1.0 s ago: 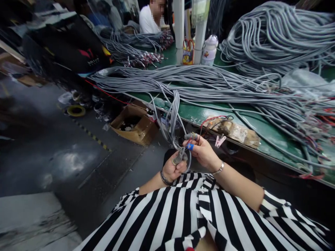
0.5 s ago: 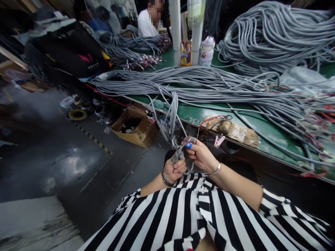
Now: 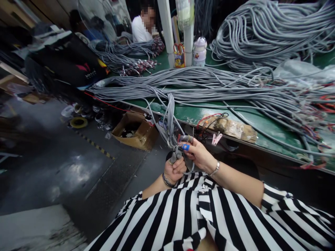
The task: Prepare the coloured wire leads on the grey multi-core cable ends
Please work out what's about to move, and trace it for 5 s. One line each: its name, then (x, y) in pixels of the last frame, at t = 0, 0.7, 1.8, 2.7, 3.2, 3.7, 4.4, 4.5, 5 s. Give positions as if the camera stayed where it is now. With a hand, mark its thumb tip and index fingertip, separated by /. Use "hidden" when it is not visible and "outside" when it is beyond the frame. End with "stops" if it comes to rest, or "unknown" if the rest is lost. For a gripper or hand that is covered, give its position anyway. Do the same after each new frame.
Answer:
grey multi-core cable with coloured leads: (176, 149) (171, 149) (181, 150) (188, 151) (183, 147) (186, 151) (185, 150) (178, 145) (183, 152)
thin test probe with black lead: (193, 135) (203, 132) (192, 142) (206, 139) hidden hidden hidden hidden hidden
left hand: (178, 154)/(175, 164) (173, 152)/(171, 161) (180, 153)/(184, 158) (189, 154)/(187, 155) (185, 149)/(183, 151) (187, 154)/(186, 155) (185, 151)/(183, 148) (181, 148)/(180, 145) (183, 155)/(182, 152)
right hand: (182, 147)/(183, 141) (195, 143)/(196, 141) (184, 148)/(189, 153) (191, 149)/(194, 144) (186, 160)/(187, 159) (191, 151)/(192, 145) (186, 165)/(192, 167) (187, 175)/(193, 177) (198, 157)/(202, 161)

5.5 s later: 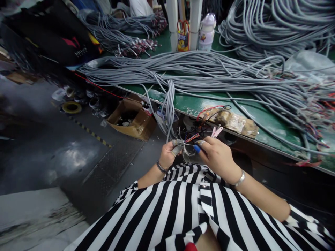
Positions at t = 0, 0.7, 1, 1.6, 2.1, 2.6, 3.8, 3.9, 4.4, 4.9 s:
grey multi-core cable with coloured leads: (183, 144) (185, 145) (184, 144) (182, 145) (185, 150) (184, 150) (177, 149) (178, 149) (181, 151) (182, 153)
left hand: (181, 147)/(182, 144) (183, 148)/(183, 143) (182, 147)/(183, 141) (180, 149)/(182, 146) (190, 157)/(191, 152) (190, 158)/(191, 154) (178, 152)/(178, 155) (178, 152)/(178, 154) (181, 154)/(180, 156) (181, 156)/(182, 157)
right hand: (197, 147)/(201, 151) (193, 153)/(198, 156) (190, 157)/(195, 160) (206, 150)/(203, 145) (200, 153)/(192, 152) (196, 154)/(191, 155) (184, 144)/(184, 138) (185, 145)/(185, 139) (188, 149)/(187, 141) (191, 154)/(182, 150)

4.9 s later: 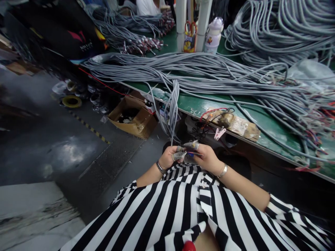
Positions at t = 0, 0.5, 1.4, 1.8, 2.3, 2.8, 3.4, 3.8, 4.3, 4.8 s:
grey multi-core cable with coloured leads: (185, 153) (194, 163) (208, 137) (213, 138) (212, 146) (200, 145) (197, 145) (197, 153) (193, 140) (207, 134)
thin test probe with black lead: hidden hidden hidden hidden hidden (230, 144) (216, 148) (216, 147) (227, 147) hidden
left hand: (183, 155)/(183, 157) (192, 165)/(193, 163) (206, 138)/(206, 137) (213, 140)/(211, 139) (211, 148)/(209, 146) (199, 148)/(198, 146) (195, 148)/(195, 145) (196, 151)/(196, 158) (193, 144)/(192, 141) (207, 136)/(207, 134)
right hand: (193, 154)/(185, 149) (198, 152)/(195, 150) (227, 126)/(220, 137) (227, 127)/(220, 136) (231, 129)/(217, 137) (219, 148)/(213, 143) (201, 148)/(201, 150) (203, 151)/(201, 151) (215, 145)/(215, 154) (226, 126)/(217, 136)

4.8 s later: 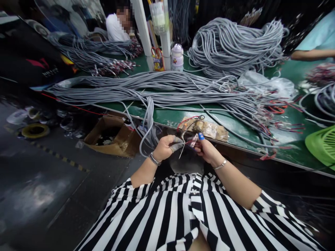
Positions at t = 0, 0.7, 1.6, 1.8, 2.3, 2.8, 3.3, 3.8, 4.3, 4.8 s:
grey multi-core cable with coloured leads: (183, 144) (189, 147) (191, 150) (189, 153) (179, 162) (186, 148) (191, 148) (181, 161) (174, 155) (177, 158)
left hand: (183, 146)/(183, 144) (190, 149)/(190, 148) (192, 152)/(189, 152) (190, 155)/(188, 155) (180, 164)/(179, 163) (186, 149)/(185, 148) (191, 152)/(191, 150) (180, 162)/(180, 161) (173, 156)/(174, 155) (178, 159)/(179, 157)
right hand: (198, 134)/(193, 144) (198, 135)/(197, 143) (198, 137)/(197, 145) (201, 137)/(196, 144) (202, 140)/(197, 147) (200, 134)/(191, 145) (199, 133)/(193, 141) (204, 136)/(198, 145) (196, 143)/(192, 148) (197, 140)/(193, 147)

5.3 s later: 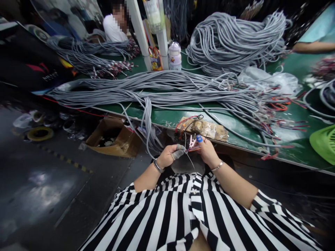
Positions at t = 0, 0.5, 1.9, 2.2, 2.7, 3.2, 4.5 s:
grey multi-core cable with coloured leads: (184, 151) (186, 151) (151, 160) (151, 157) (150, 160) (153, 142) hidden
left hand: (184, 152)/(186, 153) (186, 151)/(186, 155) (153, 161)/(153, 162) (154, 158)/(153, 158) (152, 160)/(151, 158) (155, 142)/(158, 139) (244, 159)/(245, 158)
right hand: (197, 136)/(196, 144) (197, 132)/(190, 141) (222, 135)/(223, 135) (221, 136)/(222, 135) (221, 136)/(223, 136) (223, 134)/(222, 135) (224, 136)/(222, 138)

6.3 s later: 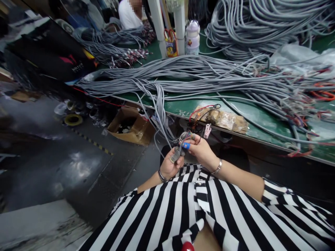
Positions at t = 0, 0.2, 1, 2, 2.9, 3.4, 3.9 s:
grey multi-core cable with coloured leads: (180, 146) (183, 145) (185, 149) (181, 145) (174, 143) (190, 149) (187, 145)
thin test probe with black lead: (200, 137) (203, 138) (200, 136) (199, 140) (204, 171) hidden hidden
left hand: (180, 153)/(179, 154) (182, 151)/(183, 152) (184, 154)/(187, 154) (181, 151)/(182, 150) (175, 145)/(177, 147) (187, 154)/(188, 150) (185, 146)/(186, 147)
right hand: (183, 145)/(186, 140) (185, 145)/(188, 139) (186, 147)/(186, 143) (183, 147)/(185, 146) (192, 166)/(191, 166) (200, 151)/(201, 150) (200, 163)/(198, 165)

